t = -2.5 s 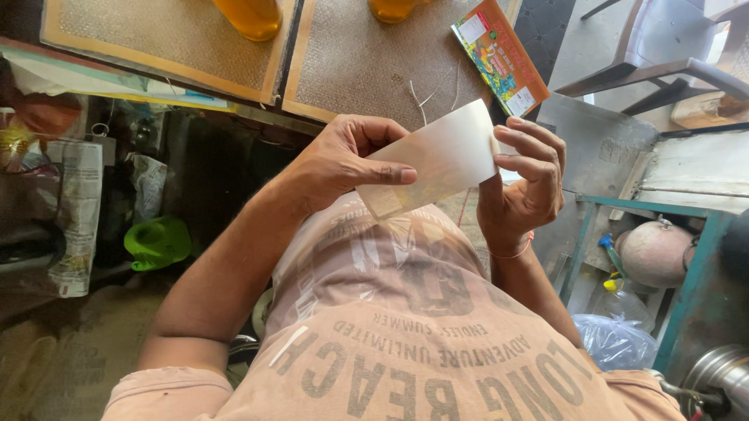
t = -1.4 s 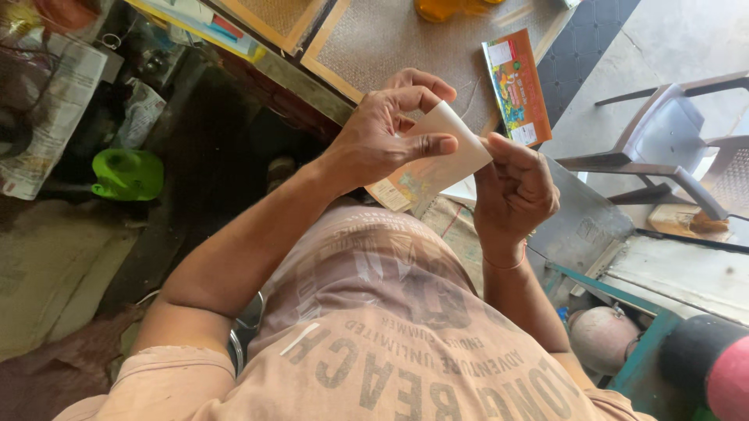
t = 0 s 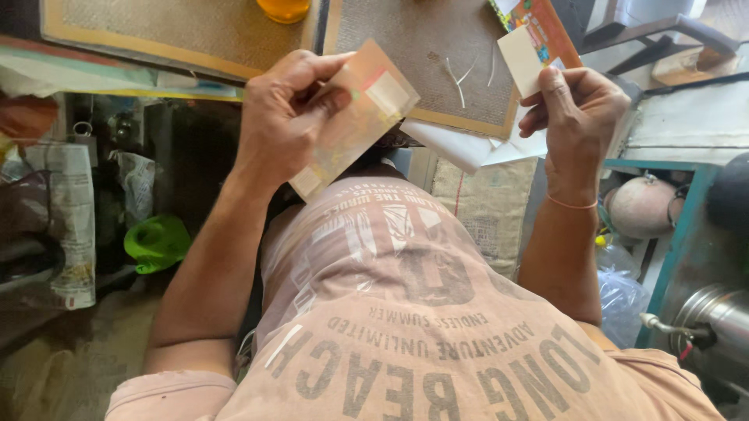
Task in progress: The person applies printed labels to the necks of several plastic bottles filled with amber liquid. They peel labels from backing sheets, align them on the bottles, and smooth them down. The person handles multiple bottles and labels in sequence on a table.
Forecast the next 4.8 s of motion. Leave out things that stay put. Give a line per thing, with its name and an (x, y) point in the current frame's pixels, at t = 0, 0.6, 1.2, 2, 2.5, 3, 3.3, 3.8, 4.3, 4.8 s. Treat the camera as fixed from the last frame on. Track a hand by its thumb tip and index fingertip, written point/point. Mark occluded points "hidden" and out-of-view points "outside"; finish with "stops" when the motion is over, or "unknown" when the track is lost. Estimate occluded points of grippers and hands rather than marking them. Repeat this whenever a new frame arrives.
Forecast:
orange printed label: (355, 117) (347, 125) (372, 119) (405, 116) (398, 165) (391, 159) (534, 86) (587, 134) (555, 150) (536, 147)
small white backing paper piece: (521, 61) (515, 92) (544, 125) hidden hidden hidden hidden hidden hidden hidden
white backing sheet: hidden hidden hidden hidden hidden hidden (404, 265) (424, 88) (437, 46) (437, 46)
left hand: (352, 93)/(356, 64) (328, 95)/(307, 92) (358, 88)/(338, 81) (394, 86)/(376, 73) (411, 136)/(424, 97) (395, 145)/(389, 136) (243, 218)/(239, 195) (380, 82)/(373, 39) (462, 118)/(474, 122) (464, 135)/(471, 124)
right hand: (547, 67)/(536, 85) (542, 85)/(540, 102) (562, 117)/(558, 131) (530, 118)/(559, 104) (457, 130)/(442, 147) (449, 122)/(427, 128) (612, 88)/(586, 71) (663, 130)/(652, 128) (619, 131)/(601, 130) (600, 133)/(584, 134)

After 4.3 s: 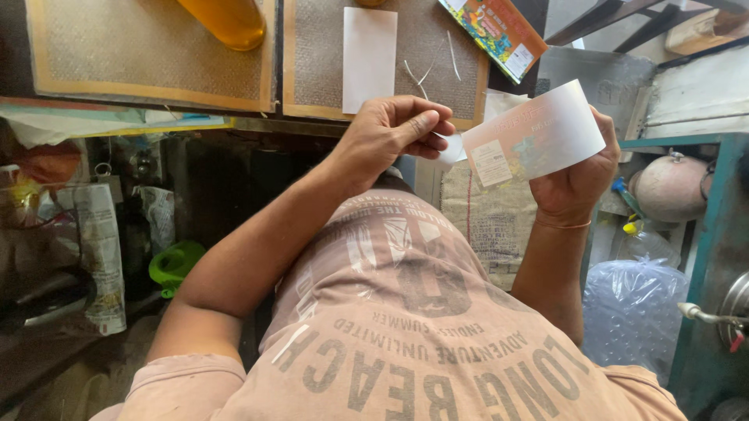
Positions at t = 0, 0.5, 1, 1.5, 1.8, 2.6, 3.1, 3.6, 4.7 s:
orange printed label: (532, 136) (507, 135) (491, 134) (479, 133) (475, 134) (465, 143) (470, 141) (619, 101) (397, 58)
left hand: (429, 114)/(442, 117) (428, 132)/(435, 120) (424, 120)/(416, 112) (419, 123)/(426, 110) (412, 126)/(399, 112) (404, 118)/(402, 121) (399, 122)/(407, 127) (368, 18)/outside (420, 132)/(403, 119)
right hand: (595, 109)/(576, 110) (577, 113)/(559, 116) (551, 116)/(527, 111) (538, 124)/(508, 122) (535, 128)/(510, 123) (516, 136)/(492, 139) (527, 135)/(504, 132) (720, 126)/(701, 126) (410, 131)/(418, 117)

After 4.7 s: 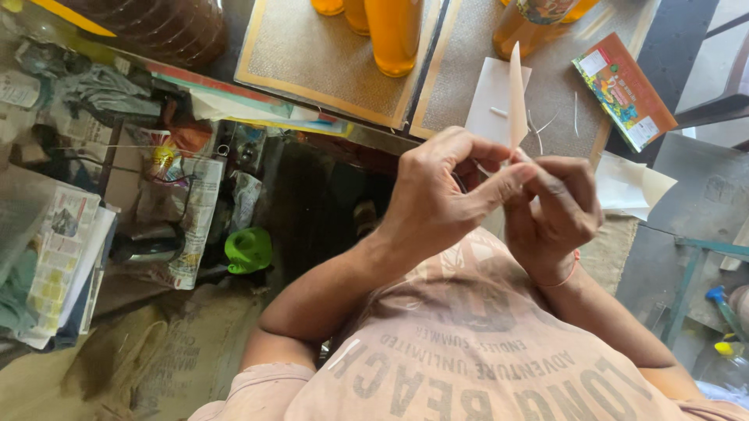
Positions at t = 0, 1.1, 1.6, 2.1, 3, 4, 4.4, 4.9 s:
orange printed label: (516, 105) (413, 133) (421, 132) (414, 47) (415, 47) (437, 44) (435, 67) (457, 74)
white-capped bottle of amber liquid: (394, 35) (394, 35) (394, 35) (394, 35) (394, 35) outside outside (464, 6)
left hand: (525, 171)/(510, 157) (380, 149)/(375, 149) (373, 153)/(369, 154) (358, 57)/(350, 62) (353, 51)/(332, 56) (438, 78)/(412, 42) (451, 83)/(402, 33) (473, 96)/(420, 48)
right hand: (508, 170)/(520, 159) (491, 100)/(479, 91) (483, 103)/(477, 108) (487, 18)/(492, 36) (494, 11)/(505, 38) (463, 77)/(459, 54) (456, 74)/(480, 18) (504, 101)/(514, 92)

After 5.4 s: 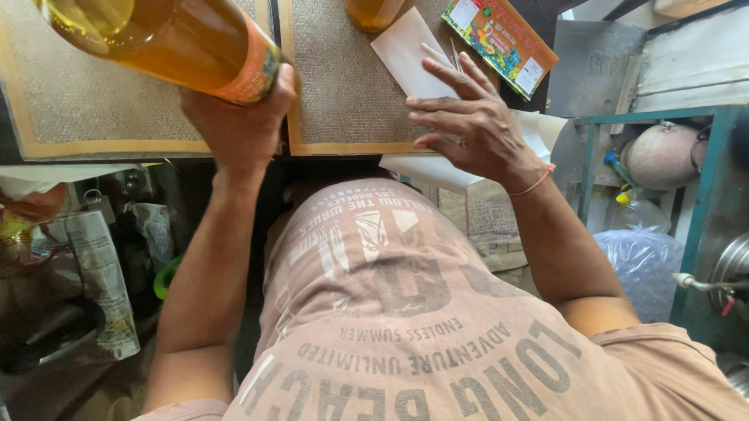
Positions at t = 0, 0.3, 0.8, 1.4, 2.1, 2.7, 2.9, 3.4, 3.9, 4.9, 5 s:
orange printed label: (254, 66) (303, 64) (370, 61) (415, 26) stops
white backing sheet: (412, 55) (344, 55) stops
white-capped bottle of amber liquid: (170, 41) (304, 69) (382, 37) outside stops
white-capped bottle of amber liquid: hidden hidden hidden outside outside outside (72, 20) stops
orange printed label: (500, 42) (458, 39) (438, 45) (496, 15) (589, 74) (419, 149) (403, 189) (359, 210) (331, 160) stops
left hand: (288, 70)/(247, 48) (393, 100)/(357, 67) (407, 69)/(353, 10) outside (193, 23)/outside (236, 57)/(136, 28) (227, 92)/(113, 50) (352, 206)/(333, 162) (314, 166)/(316, 136) (300, 161)/(309, 122) (300, 160)/(309, 121)
right hand: (417, 148)/(417, 124) (511, 63)/(518, 52) (440, 76)/(451, 59) (533, 9)/(531, 7) (550, 132)/(559, 132) (447, 170)/(454, 147) (447, 168)/(437, 148) (387, 169)/(367, 164) (411, 97)/(421, 111) (404, 94)/(418, 93) (408, 90)/(422, 92)

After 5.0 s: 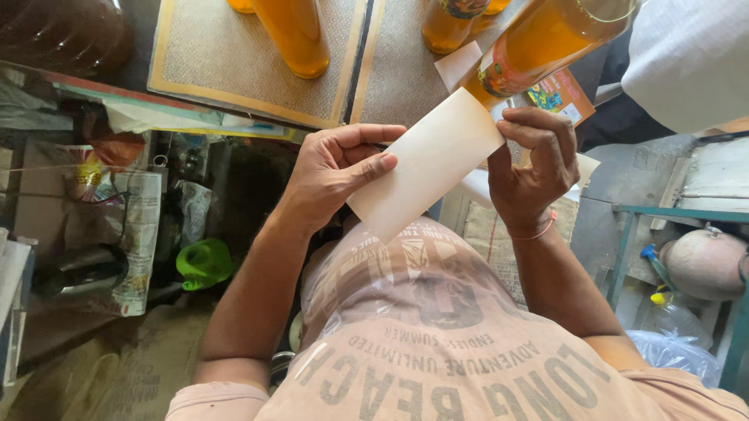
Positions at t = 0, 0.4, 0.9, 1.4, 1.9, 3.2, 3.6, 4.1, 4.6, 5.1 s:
orange printed label: (426, 165) (425, 189) (479, 153) (460, 157) (470, 155) (351, 154) (358, 134) (366, 158) (393, 178) (338, 169)
white backing sheet: hidden hidden hidden hidden hidden hidden hidden hidden (523, 162) (530, 132)
left hand: (391, 160)/(402, 133) (392, 170)/(406, 154) (368, 146)/(382, 153) (423, 188)/(429, 188) (403, 173)/(411, 170) (422, 182)/(419, 182) (422, 185)/(414, 180) (428, 190)/(420, 190) (318, 192)/(320, 193) (276, 185)/(282, 186)
right hand: (489, 128)/(504, 131) (466, 163)/(468, 120) (487, 178)/(487, 161) (460, 180)/(448, 162) (464, 179)/(458, 179) (429, 191)/(425, 170) (427, 190)/(425, 166) (437, 181)/(428, 176) (580, 130)/(575, 140) (582, 97)/(579, 98)

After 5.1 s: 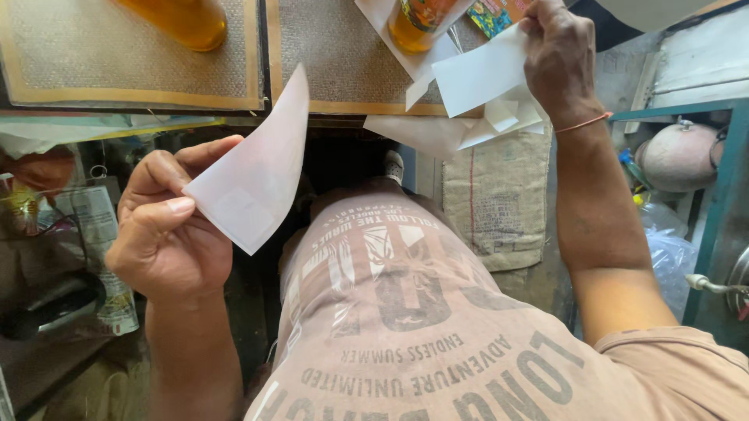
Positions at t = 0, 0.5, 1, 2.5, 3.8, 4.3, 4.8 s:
orange printed label: (258, 170) (305, 155) (311, 167) (461, 193) (468, 196) (493, 141) (536, 146)
white backing sheet: (482, 72) (456, 75) (447, 79) (464, 81) stops
left hand: (183, 207)/(191, 206) (218, 196)/(230, 196) (238, 187)/(247, 188) (421, 170)/(428, 154) (428, 167)/(430, 154) (369, 162)/(371, 153) (330, 27)/(330, 26)
right hand: (533, 20)/(530, 22) (494, 6)/(496, 9) (468, 38)/(486, 17) (443, 152)/(442, 161) (443, 152)/(443, 160) (510, 103)/(504, 109) (570, 107)/(560, 119)

